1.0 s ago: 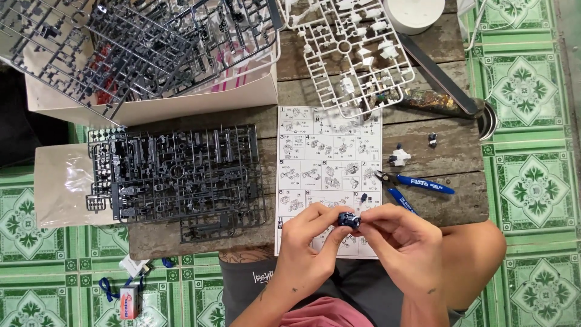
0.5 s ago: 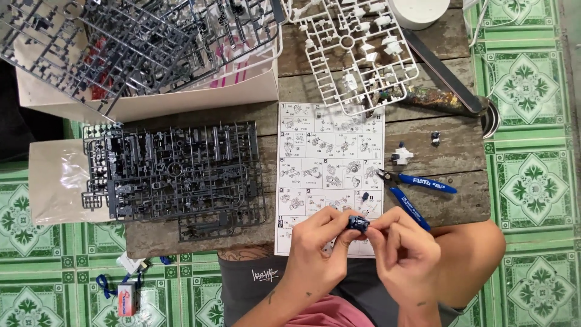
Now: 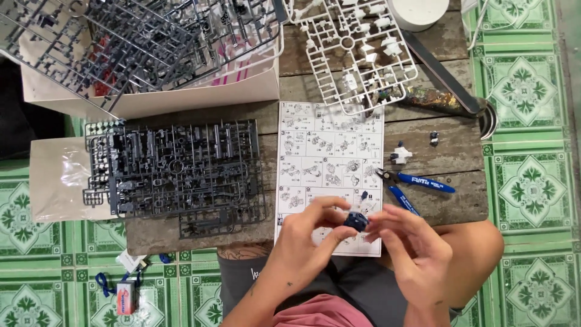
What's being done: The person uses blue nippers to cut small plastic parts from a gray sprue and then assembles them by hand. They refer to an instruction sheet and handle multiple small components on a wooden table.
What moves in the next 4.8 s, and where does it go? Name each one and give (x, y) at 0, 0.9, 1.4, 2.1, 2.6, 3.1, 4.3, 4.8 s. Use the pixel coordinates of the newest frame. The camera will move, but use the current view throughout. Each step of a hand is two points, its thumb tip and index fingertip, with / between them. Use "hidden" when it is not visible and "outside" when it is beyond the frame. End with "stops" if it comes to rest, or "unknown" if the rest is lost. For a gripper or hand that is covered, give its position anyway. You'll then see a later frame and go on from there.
dark blue model subassembly: (356, 221) (344, 236) (344, 223) (338, 192) (333, 190) (336, 191) stops
tiny dark blue plastic part: (400, 144) (400, 144) (400, 144) (400, 144) (400, 144) (398, 147) (367, 178) (373, 197)
left hand: (352, 231)/(347, 209) (340, 246)/(348, 222) (347, 229)/(352, 209) (342, 198)/(341, 185) (336, 195)/(335, 186) (336, 197)/(334, 185) (336, 191)/(333, 192) (340, 199)/(332, 193)
right hand: (386, 230)/(385, 208) (352, 242)/(349, 225) (353, 231)/(353, 218) (364, 203)/(366, 194) (424, 162)/(426, 153) (409, 148)/(404, 148) (373, 178)/(376, 176) (368, 205)/(382, 194)

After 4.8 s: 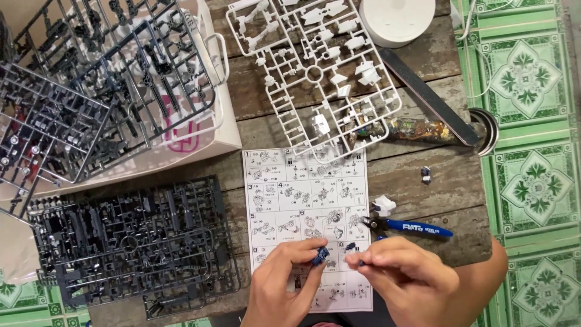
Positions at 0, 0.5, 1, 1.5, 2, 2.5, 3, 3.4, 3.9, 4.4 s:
dark blue model subassembly: (320, 255) (319, 260) (321, 265) (321, 276) (321, 280) (321, 280) (322, 279) (322, 279) (324, 275) (322, 284)
tiny dark blue plastic part: (361, 263) (385, 282) (384, 283) (354, 279) (332, 282) hidden hidden hidden hidden hidden
left hand: (324, 264)/(314, 258) (321, 269)/(312, 263) (329, 279)/(312, 266) (334, 289)/(313, 275) (323, 282)/(315, 280) (322, 283)/(315, 280) (323, 283)/(316, 279) (323, 284)/(315, 279) (325, 285)/(318, 274) (321, 290)/(320, 273)
right hand: (356, 270)/(371, 260) (388, 283)/(388, 275) (383, 284)/(386, 279) (348, 280)/(358, 284) (334, 288)/(337, 285) (333, 282)/(335, 284) (332, 283)/(336, 283) (331, 285)/(336, 284) (334, 281)/(338, 279) (332, 289)/(334, 282)

